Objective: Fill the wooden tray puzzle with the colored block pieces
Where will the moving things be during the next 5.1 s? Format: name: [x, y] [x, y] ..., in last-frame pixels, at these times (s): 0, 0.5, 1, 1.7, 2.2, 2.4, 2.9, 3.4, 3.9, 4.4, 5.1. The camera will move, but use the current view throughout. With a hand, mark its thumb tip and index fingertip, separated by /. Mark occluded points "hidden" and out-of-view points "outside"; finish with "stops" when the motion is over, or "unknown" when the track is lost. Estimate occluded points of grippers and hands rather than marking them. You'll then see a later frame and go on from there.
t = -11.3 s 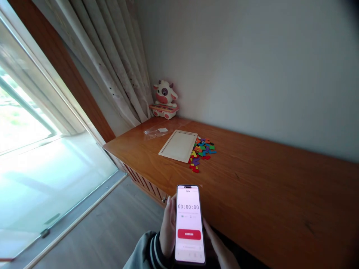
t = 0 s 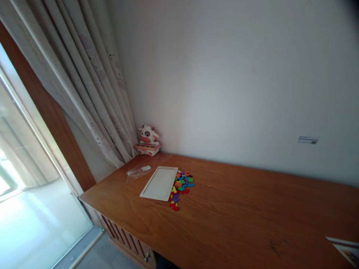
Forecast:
wooden puzzle tray: [160, 182] [160, 182] [158, 179] [214, 188] [226, 201] [228, 207] [224, 204] [219, 207] stops

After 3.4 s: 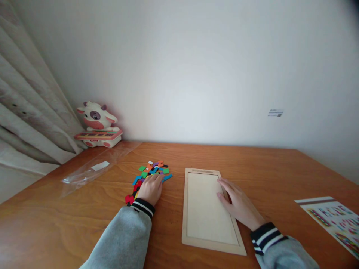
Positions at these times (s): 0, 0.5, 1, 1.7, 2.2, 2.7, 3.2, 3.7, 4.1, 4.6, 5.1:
blue L-shaped block: hidden hidden hidden [200, 200] [202, 196] [202, 200] [201, 200] [204, 202] [212, 193] [210, 190] [203, 198]
green square block: [152, 187] [152, 187] [152, 187] [152, 187] hidden hidden hidden [198, 200] stops
left hand: [160, 181]/[165, 177] [162, 181]/[165, 177] [190, 195]/[194, 195] [199, 201]/[196, 197] [163, 179]/[163, 173] [161, 179]/[161, 176] [172, 181]/[173, 181] [191, 202]/[195, 203] [192, 205]/[196, 205] stops
right hand: [220, 193]/[217, 182] [219, 193]/[213, 183] [221, 190]/[216, 179] [204, 202]/[202, 201] [209, 199]/[202, 195] [214, 202]/[202, 197] [202, 207]/[198, 199] [200, 203]/[200, 200] [213, 186]/[208, 191] [212, 188]/[207, 188] [205, 199]/[202, 198]

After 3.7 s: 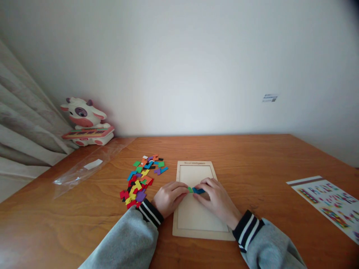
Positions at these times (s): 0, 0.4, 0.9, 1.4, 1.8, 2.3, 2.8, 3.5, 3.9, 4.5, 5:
blue L-shaped block: [199, 191] [206, 183] [203, 180] [197, 188] [198, 193] [198, 193] [198, 193] [199, 195] stops
blue L-shaped block: [164, 170] [164, 170] [164, 170] [164, 170] [164, 170] [164, 170] [167, 173] [171, 176] [171, 177] [172, 179] [172, 180]
purple block: [158, 171] [158, 171] [158, 171] [158, 171] [158, 171] [158, 171] hidden hidden hidden [170, 175] [169, 173]
left hand: [185, 193]/[189, 193] [186, 195]/[190, 195] [187, 197]/[191, 196] [187, 197]/[191, 193] [188, 198]/[192, 194] [189, 200]/[194, 193] [175, 181]/[178, 177] [166, 178]/[171, 177] [170, 181]/[174, 179] [170, 183]/[177, 182] [172, 180]/[170, 173]
right hand: [195, 193]/[195, 190] [206, 176]/[202, 180] [206, 178]/[201, 178] [199, 189]/[196, 188] [198, 195]/[196, 191] [196, 195]/[196, 189] [195, 196]/[192, 187] [196, 198]/[191, 187] stops

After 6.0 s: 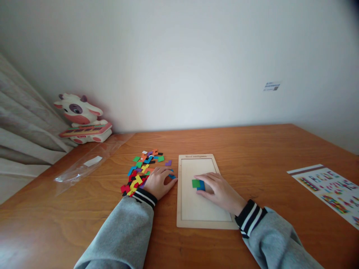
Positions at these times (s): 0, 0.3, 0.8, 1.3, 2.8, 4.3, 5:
blue L-shaped block: [172, 176] [171, 174] [189, 186] [188, 185] [191, 191] stops
green square block: [161, 158] [161, 158] [161, 158] [161, 158] [161, 158] [161, 158] [166, 164]
left hand: [175, 179]/[174, 175] [173, 178]/[172, 168] [191, 191]/[192, 180] [192, 189]/[192, 184] [194, 195]/[194, 186] [184, 179]/[186, 175] [166, 165]/[167, 159]
right hand: [198, 192]/[193, 179] [198, 191]/[193, 179] [198, 194]/[193, 180] [198, 193]/[194, 182] [199, 192]/[196, 183] [198, 196]/[194, 180] [204, 178]/[202, 173]

